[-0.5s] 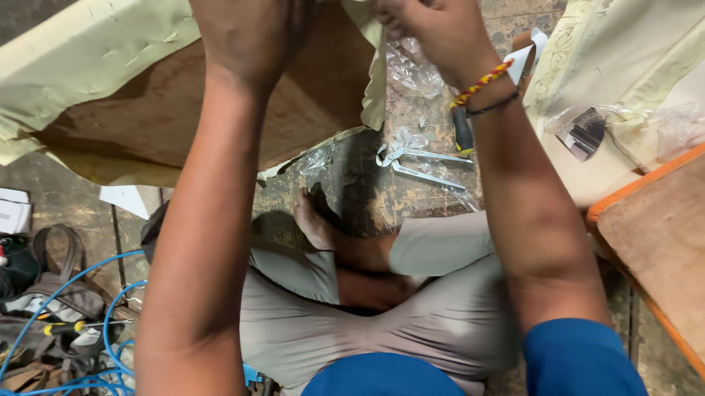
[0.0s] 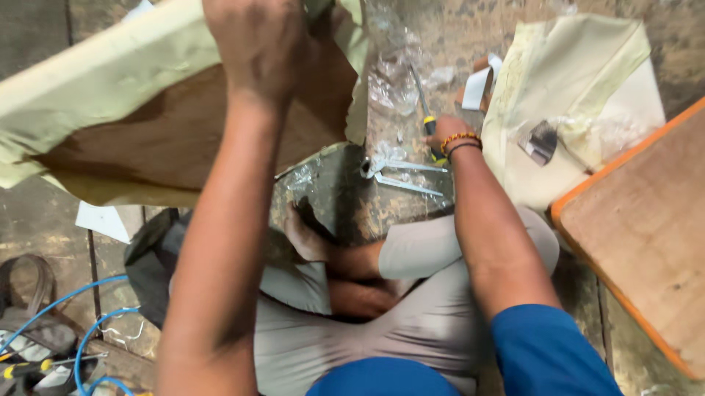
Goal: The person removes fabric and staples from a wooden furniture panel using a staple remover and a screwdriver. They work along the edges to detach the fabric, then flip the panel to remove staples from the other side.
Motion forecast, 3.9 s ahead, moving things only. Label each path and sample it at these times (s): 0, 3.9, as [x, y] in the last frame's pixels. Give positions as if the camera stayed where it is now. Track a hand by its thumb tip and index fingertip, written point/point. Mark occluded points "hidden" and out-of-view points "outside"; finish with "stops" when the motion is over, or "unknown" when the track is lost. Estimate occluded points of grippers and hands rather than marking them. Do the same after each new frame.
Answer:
wooden panel with cream fabric cover: [187, 105] [128, 123]
left hand: [315, 11]/outside [347, 12]/outside

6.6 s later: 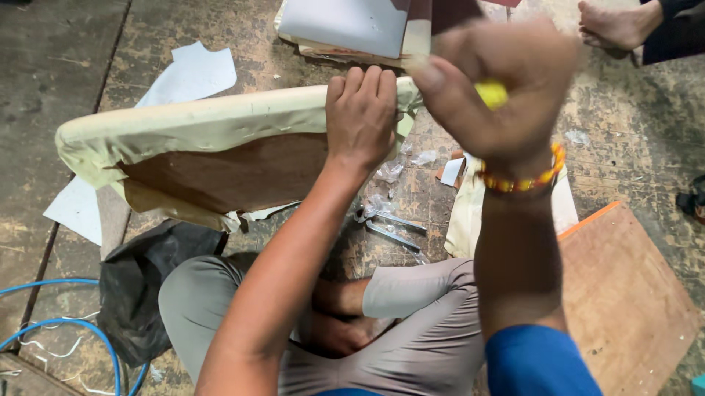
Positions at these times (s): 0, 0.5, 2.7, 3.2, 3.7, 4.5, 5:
wooden panel with cream fabric cover: [242, 152] [243, 150] hidden [247, 99] [251, 97] [255, 97] [258, 99]
black and yellow screwdriver: [485, 93] [512, 100] [381, 149] [377, 148] [369, 153] [367, 154] [364, 161]
left hand: [382, 101]/[385, 94] [379, 110]/[388, 71] unknown
right hand: [435, 56]/[477, 87] [683, 38]/[629, 70] [379, 172]/[389, 153] [374, 171]/[385, 152] [367, 173]/[375, 156] [364, 173]/[372, 157] [362, 178]/[362, 163]

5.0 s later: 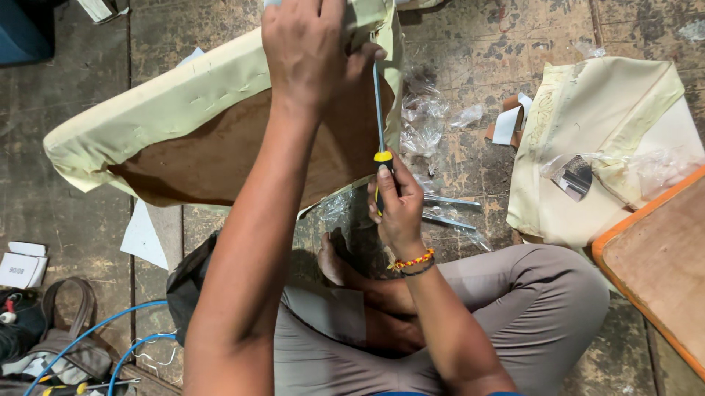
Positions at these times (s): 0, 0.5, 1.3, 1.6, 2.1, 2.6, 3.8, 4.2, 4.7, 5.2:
wooden panel with cream fabric cover: [231, 119] [234, 119] [229, 123] [238, 128] [232, 138] [235, 161] [196, 195] [196, 202] [207, 195] [208, 190]
black and yellow screwdriver: [382, 150] [377, 142] [397, 121] [424, 125] [478, 126] [500, 157] hidden [504, 175] stops
metal pincers: [438, 210] [438, 210] [438, 210] [438, 210] [438, 210] [438, 210] [412, 177] [413, 185] [397, 157] [396, 194]
left hand: [365, 49]/[338, 8] [368, 47]/outside [350, 52]/outside [336, 33]/outside [353, 44]/outside [334, 71]/[341, 32] [333, 87]/[345, 53] [342, 104]/[349, 57] [350, 98]/[355, 50] [361, 92]/[359, 45]
right hand: [383, 173]/[382, 152] [374, 162]/[366, 155] [382, 130]/[398, 132] [410, 134]/[428, 132] [455, 116]/[474, 109] [486, 164]/[497, 151] [409, 202]/[398, 175] [416, 196]/[397, 176] [389, 169]/[390, 146] [397, 202]/[387, 177]

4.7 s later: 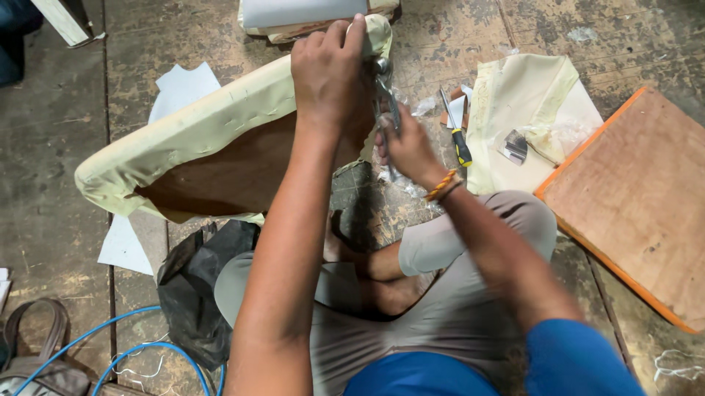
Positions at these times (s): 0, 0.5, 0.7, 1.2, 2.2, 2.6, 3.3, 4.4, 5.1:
wooden panel with cream fabric cover: [240, 137] [244, 130] [240, 131] [237, 131] [241, 125] [256, 118] [302, 126] [275, 107] [258, 109]
metal pincers: [388, 105] [390, 127] [401, 114] [410, 91] [394, 161] [386, 210] [373, 198] stops
left hand: [353, 54]/[358, 15] [360, 50]/[360, 11] [360, 47]/[361, 9] [353, 50]/[359, 10] [359, 20]/[350, 22] [351, 38]/outside [332, 16]/[308, 3] [203, 92]/[181, 73] [128, 120]/[105, 125]
right hand: [381, 119]/[379, 104] [391, 138]/[380, 125] [403, 121]/[387, 107] [411, 96]/[397, 89] [383, 171]/[384, 161] [371, 200]/[373, 186] [382, 200]/[372, 192] [364, 52]/[359, 6] [376, 47]/[371, 14]

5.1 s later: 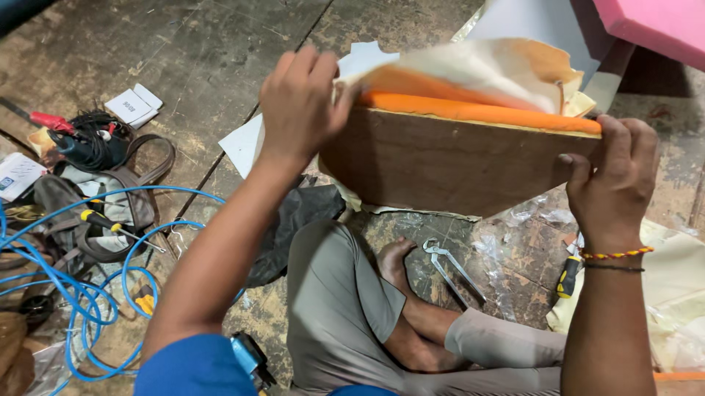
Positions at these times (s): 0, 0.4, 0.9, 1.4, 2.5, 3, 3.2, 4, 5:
wooden panel with cream fabric cover: [441, 143] [437, 147] [439, 145] [436, 141] [339, 87] [325, 148] [335, 149] [382, 159] [374, 189]
black and yellow screwdriver: [571, 267] [571, 267] [571, 267] [571, 267] [571, 267] [571, 267] [569, 260] [587, 250] [454, 336]
left hand: [346, 87]/[330, 81] [324, 104]/[321, 97] [322, 115]/[326, 81] [323, 116]/[331, 99] [261, 110]/[244, 114] [222, 165]/[211, 174] [244, 172]/[238, 183] [389, 237]/[358, 216] [404, 269]/[373, 247]
right hand: [576, 161]/[601, 136] [575, 156]/[598, 129] [579, 150]/[599, 120] [579, 152]/[596, 120] [459, 199]/[466, 189] [463, 284]/[469, 286] [534, 262]/[544, 262] [561, 276]/[573, 272] [460, 364]/[463, 333]

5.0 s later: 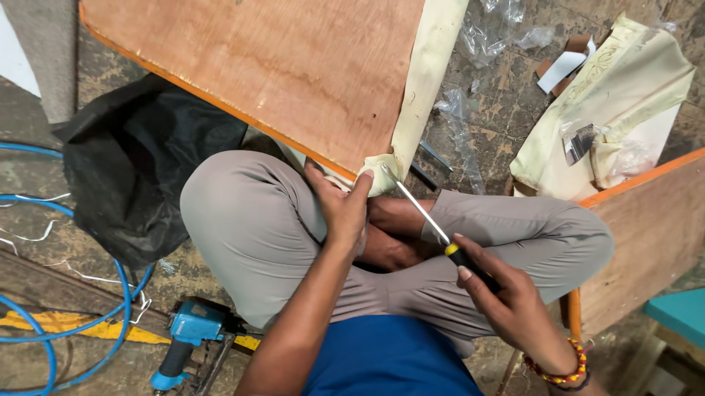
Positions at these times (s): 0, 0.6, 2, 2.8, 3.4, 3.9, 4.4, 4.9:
wooden panel with cream fabric cover: [292, 61] [288, 72] [307, 63] [313, 71] [307, 61] [310, 55] [309, 44] [309, 22]
black and yellow screwdriver: [449, 246] [438, 245] [458, 248] [422, 243] [411, 241] [420, 263] [521, 132] [517, 150]
left hand: [370, 175]/[317, 151] [379, 173]/[333, 154] [378, 167]/[337, 150] [380, 166]/[338, 150] [380, 166]/[341, 150] [380, 164]/[339, 147] [356, 152]/[333, 143] [381, 169]/[331, 139]
right hand: [462, 277]/[457, 238] [446, 274]/[447, 238] [459, 268]/[461, 235] [433, 250]/[419, 233] [419, 247]/[404, 244] [433, 262]/[412, 264] [507, 141]/[522, 136] [457, 134]/[463, 119]

